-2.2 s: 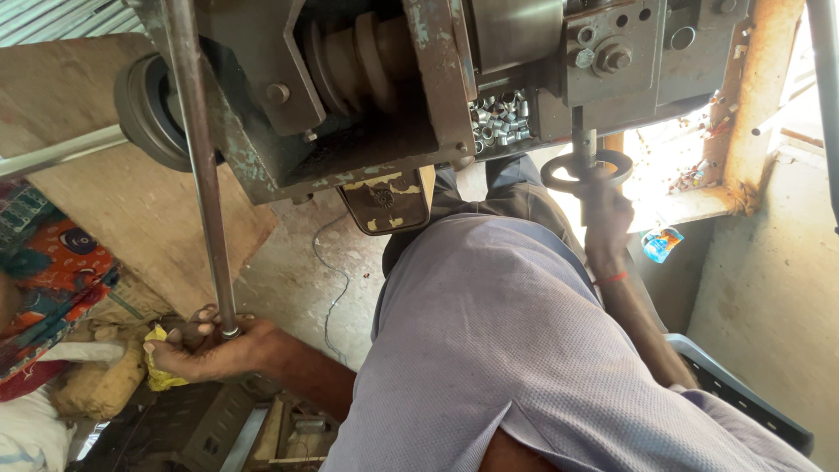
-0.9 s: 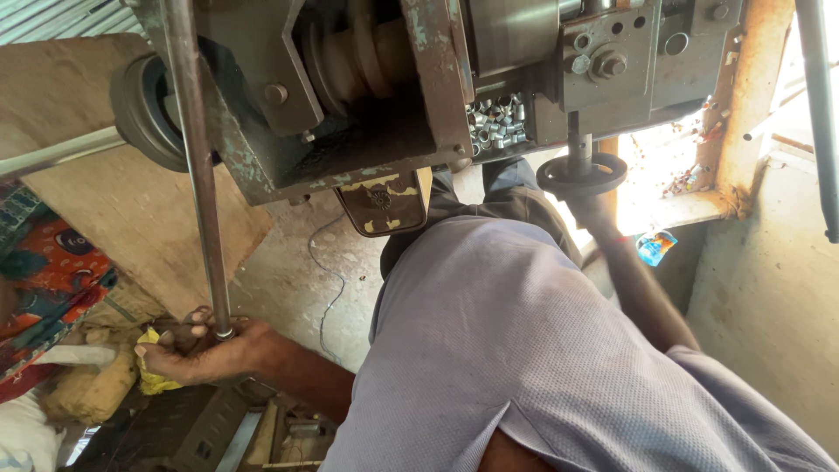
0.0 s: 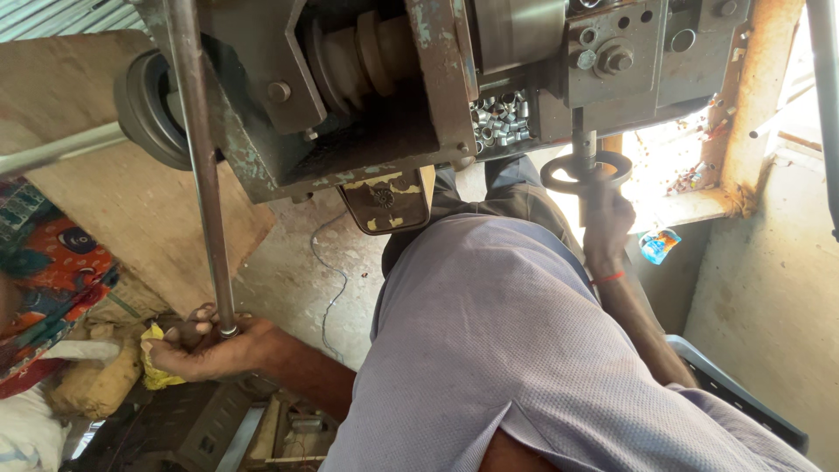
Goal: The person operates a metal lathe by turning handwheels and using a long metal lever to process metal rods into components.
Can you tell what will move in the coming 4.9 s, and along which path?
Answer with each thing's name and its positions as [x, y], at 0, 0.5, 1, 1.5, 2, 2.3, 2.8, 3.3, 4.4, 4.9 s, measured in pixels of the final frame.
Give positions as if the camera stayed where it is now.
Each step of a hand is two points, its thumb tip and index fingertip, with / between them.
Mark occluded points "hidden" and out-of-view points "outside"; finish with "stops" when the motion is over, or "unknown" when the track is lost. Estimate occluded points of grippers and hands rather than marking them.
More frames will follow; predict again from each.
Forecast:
left hand: [149, 355]/[175, 333] [150, 353]/[180, 335] [145, 352]/[175, 336] [145, 353]/[176, 336] [146, 350]/[174, 331] [144, 352]/[173, 332] [171, 346]/[173, 334] [140, 352]/[170, 334] [149, 353]/[178, 334] [150, 350]/[175, 329]
right hand: [598, 174]/[576, 191] [571, 196]/[559, 196] [549, 195]/[553, 193] [590, 178]/[567, 196] [651, 170]/[604, 195] [547, 174]/[552, 177] [554, 178]/[554, 175] [582, 183]/[576, 165] [630, 174]/[593, 190] [581, 196]/[567, 191]

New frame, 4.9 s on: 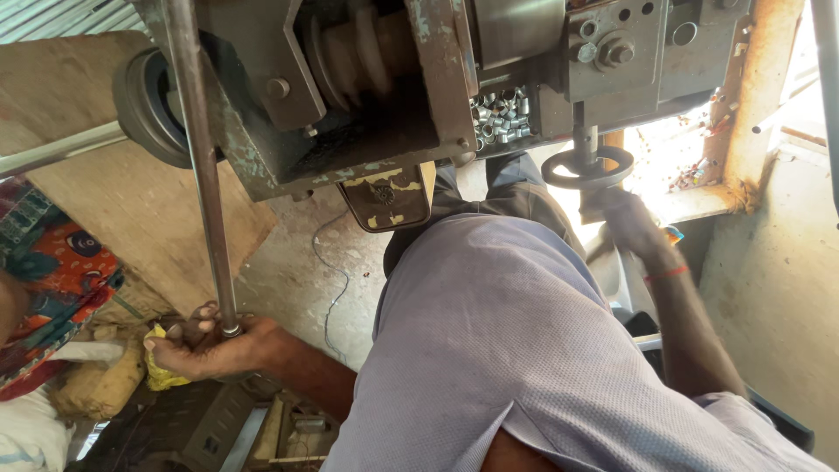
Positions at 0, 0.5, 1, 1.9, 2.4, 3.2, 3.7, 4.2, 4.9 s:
long shiny steel lever: [204, 165] [205, 167] [203, 164] [204, 164] [203, 161] [276, 151] [296, 166] [303, 166] [308, 170]
left hand: [152, 350]/[177, 329] [147, 353]/[175, 333] [149, 355]/[174, 333] [149, 350]/[176, 334] [159, 339]/[182, 325] [322, 265]/[306, 246] [336, 248]/[317, 231] [343, 247]/[324, 229] [344, 250]/[326, 228]
right hand: [583, 193]/[568, 189] [554, 181]/[555, 173] [549, 188]/[560, 176] [561, 178]/[559, 177] [552, 175]/[557, 171] [614, 164]/[620, 162] outside outside outside

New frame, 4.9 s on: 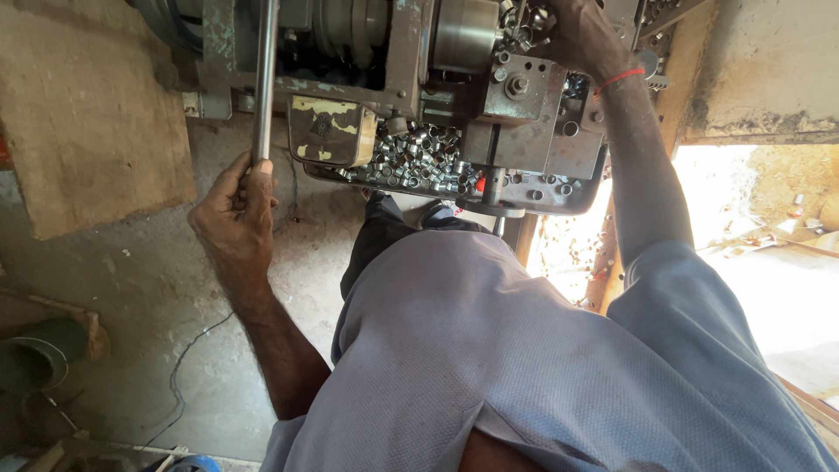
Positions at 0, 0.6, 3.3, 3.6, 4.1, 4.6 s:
long shiny steel lever: [265, 87] [266, 91] [264, 90] [269, 105] [262, 89] [249, 65]
right hand: [511, 39]/outside [508, 43]/[514, 2] [507, 35]/[510, 37] [523, 27]/[513, 28] unknown

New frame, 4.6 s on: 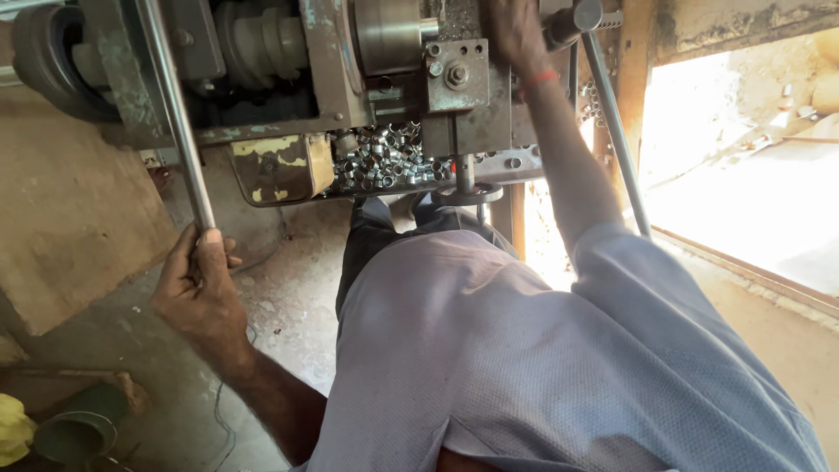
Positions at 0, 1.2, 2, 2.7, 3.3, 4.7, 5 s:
long shiny steel lever: [178, 121] [169, 118] [167, 120] [208, 145] [218, 123] [208, 131] [210, 126]
dark grey feed lever with round hub: [616, 138] [616, 138] [616, 138] [616, 138] [616, 138] [624, 163] [638, 152]
left hand: [212, 232]/[201, 218] [205, 236]/[198, 224] [204, 238]/[196, 226] [251, 232]/[234, 211] [262, 219]/[241, 183] [257, 255]/[253, 175] [254, 251]/[254, 181]
right hand: outside [523, 37]/[516, 25] [551, 105]/[551, 102] [393, 123]/[387, 93] [379, 83]/[375, 47] [623, 172]/[687, 164] [625, 156]/[636, 181]

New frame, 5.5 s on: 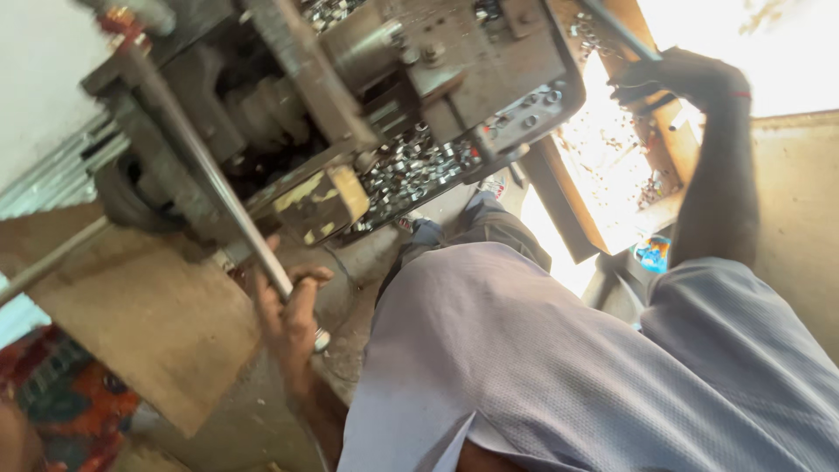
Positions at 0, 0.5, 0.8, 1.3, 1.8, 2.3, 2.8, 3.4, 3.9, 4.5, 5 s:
long shiny steel lever: [216, 184] [222, 156] [222, 156] [222, 156] [222, 156] [222, 156] [222, 156] [251, 183] [243, 200] [231, 222] [202, 251]
dark grey feed lever with round hub: [616, 26] [555, 28] [542, 28] [520, 30] [528, 37] [544, 22] [554, 18] outside [621, 13] [619, 34] [623, 38]
left hand: [307, 281]/[275, 240] [429, 132]/[399, 102] outside outside outside outside [507, 222]/[530, 170] [333, 290]/[299, 274] [323, 308]/[268, 262] [204, 374]/[202, 347] [180, 411]/[160, 396]
right hand: [627, 71]/[611, 81] [570, 90]/[562, 73] [555, 98]/[550, 82] [529, 101]/[526, 85] [535, 101]/[535, 88] [553, 91]/[559, 86] [576, 88]/[583, 92] [636, 42]/[670, 57] [660, 47]/[668, 58] [628, 59]/[666, 20] [539, 178]/[550, 149]

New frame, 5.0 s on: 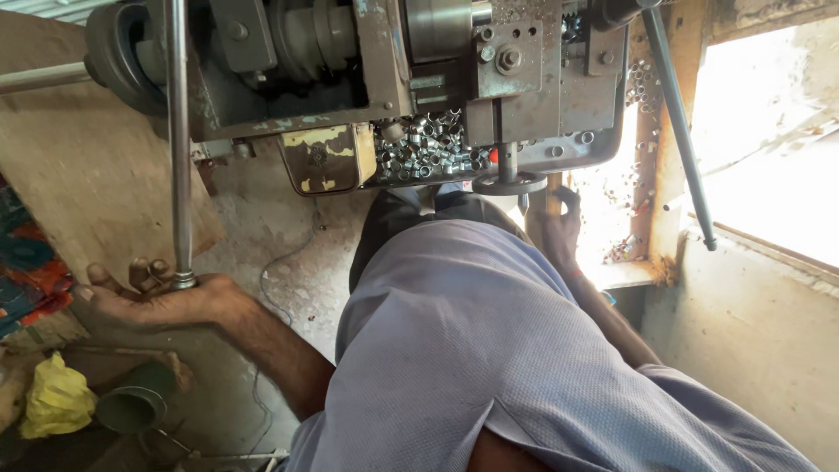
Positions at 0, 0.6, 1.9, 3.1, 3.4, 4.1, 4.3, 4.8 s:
long shiny steel lever: [180, 142] [170, 120] [153, 134] [154, 136] [150, 134] [151, 132] stops
left hand: [102, 299]/[84, 274] [70, 306]/[80, 277] [39, 313]/[50, 293] [47, 312]/[37, 295] [43, 312]/[61, 295] [41, 310]/[64, 291] [37, 308]/[66, 292] [46, 307]/[77, 293]
right hand: [538, 206]/[559, 184] [492, 181]/[501, 188] [484, 203]/[489, 204] [541, 212]/[508, 226] [551, 208]/[521, 227] [521, 210]/[508, 226] [482, 220]/[485, 211] [502, 204]/[507, 204]

